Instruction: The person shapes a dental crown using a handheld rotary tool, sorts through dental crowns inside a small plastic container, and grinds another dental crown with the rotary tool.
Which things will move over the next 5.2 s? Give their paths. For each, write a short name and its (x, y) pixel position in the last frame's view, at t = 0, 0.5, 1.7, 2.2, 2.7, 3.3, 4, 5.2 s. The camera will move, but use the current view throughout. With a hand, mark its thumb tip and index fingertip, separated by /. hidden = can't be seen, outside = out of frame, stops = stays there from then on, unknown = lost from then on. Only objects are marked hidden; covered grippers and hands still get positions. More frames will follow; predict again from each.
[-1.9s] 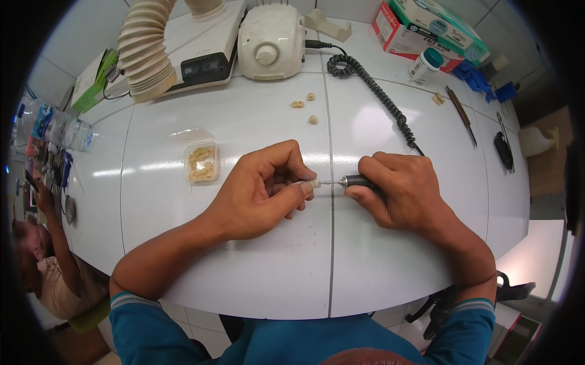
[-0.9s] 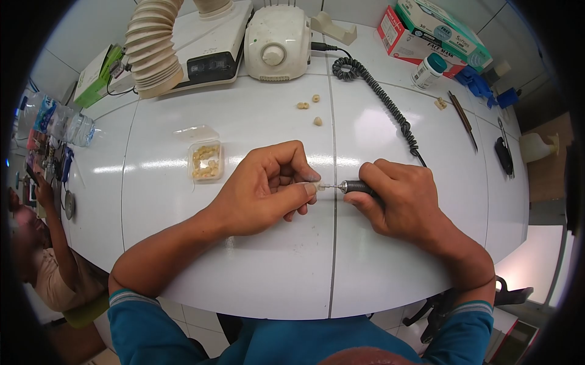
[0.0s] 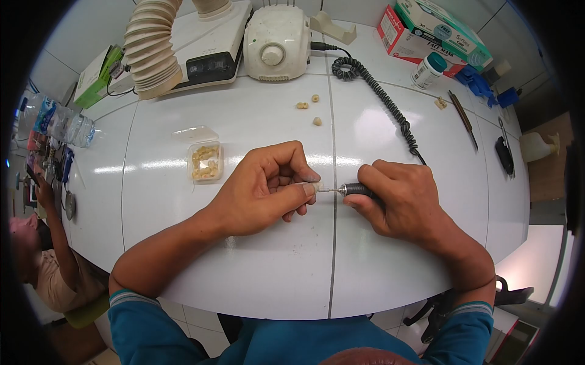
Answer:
black handheld rotary tool: (357, 189) (357, 190) (362, 184) (363, 181) (364, 175) (362, 176) stops
ivory dental crown: (318, 186) (318, 186) (315, 177) (321, 181) (321, 171) (318, 174) stops
left hand: (312, 189)/(310, 185) (312, 189)/(308, 184) (310, 180)/(319, 172) (315, 183)/(312, 174) (316, 177)/(324, 161) (316, 183)/(318, 165) (318, 183)/(314, 170) (314, 180)/(314, 170)
right hand: (343, 202)/(368, 188) (344, 202)/(368, 188) (348, 196)/(371, 184) (348, 191)/(373, 185) (351, 185)/(374, 179) (347, 187)/(373, 178) stops

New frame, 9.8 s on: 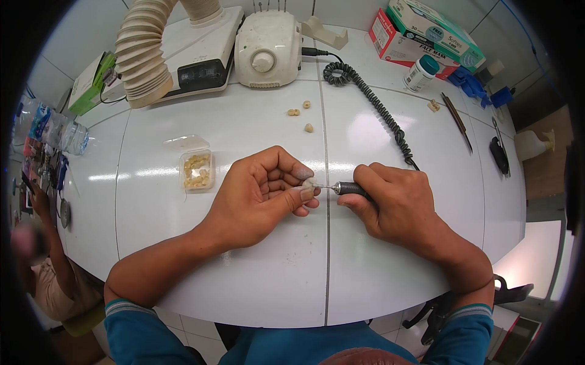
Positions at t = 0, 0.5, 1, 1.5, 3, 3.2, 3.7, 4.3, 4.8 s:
black handheld rotary tool: (351, 188) (354, 184) (351, 184) (350, 187) (350, 187) (350, 188) (350, 189) (357, 178) (377, 148)
ivory dental crown: (309, 183) (308, 178) (310, 184) hidden (307, 184) (308, 183) (306, 185) (303, 170) (308, 157)
right hand: (338, 199)/(366, 189) (340, 196)/(368, 188) (338, 198)/(365, 188) (337, 199)/(364, 188) (339, 201)/(365, 189) (339, 202)/(365, 190) (337, 201)/(365, 190) (343, 190)/(367, 183) (363, 154)/(383, 150)

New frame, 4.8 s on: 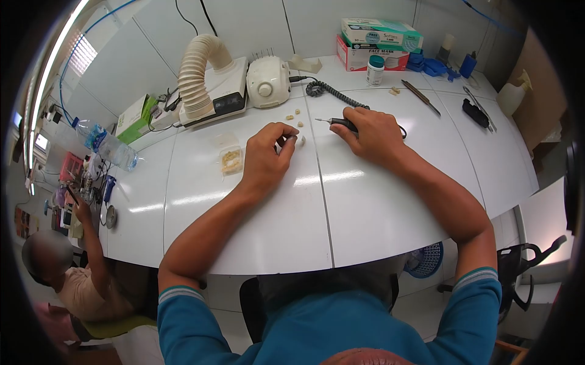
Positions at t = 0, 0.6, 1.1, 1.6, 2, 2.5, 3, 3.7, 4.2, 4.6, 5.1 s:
ivory dental crown: (301, 141) (311, 134) stops
small clear plastic container of crowns: (231, 161) (231, 161) (246, 159) (296, 166) (297, 167) (298, 170) (299, 170) (297, 169) (295, 167) (294, 167) (290, 171)
left hand: (293, 141)/(295, 135) (235, 113)/(233, 104) (244, 167)/(242, 141) (276, 166)/(281, 156) (281, 190)/(281, 174) (288, 196)/(294, 171) (294, 206)/(299, 169) (291, 201)/(292, 170) (288, 195)/(287, 167) (288, 193)/(293, 168) (282, 190)/(292, 170)

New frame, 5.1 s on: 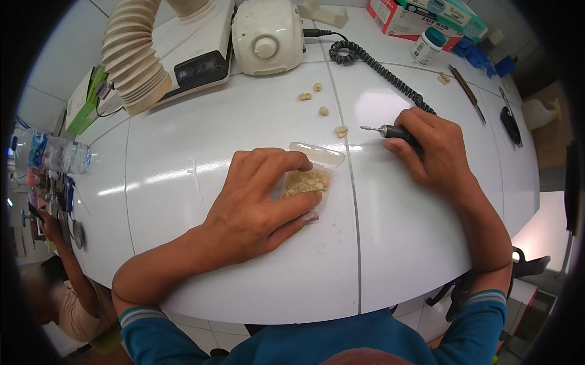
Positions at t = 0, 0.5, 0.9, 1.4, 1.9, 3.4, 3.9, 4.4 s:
black handheld rotary tool: (397, 132) (397, 132) (397, 132) (397, 133) (396, 133) (389, 134) (392, 130) (391, 146)
small clear plastic container of crowns: (306, 189) (308, 190) (307, 191) (310, 192) (252, 131) (243, 126) stops
small ivory dental crown: hidden hidden hidden hidden hidden (244, 132) (356, 145) (338, 158)
left hand: (296, 221)/(315, 198) (294, 221)/(304, 204) (291, 219)/(307, 206) (292, 222)/(301, 210) (253, 150)/(248, 138) (249, 135)/(249, 128) (354, 148)/(355, 134) (330, 162)/(334, 147)
right hand: (384, 143)/(404, 134) (385, 143)/(405, 134) (385, 142)/(405, 134) (384, 143)/(404, 136) (385, 145)/(405, 136) (386, 149)/(398, 134) (388, 144)/(401, 131) (378, 159)/(404, 150)

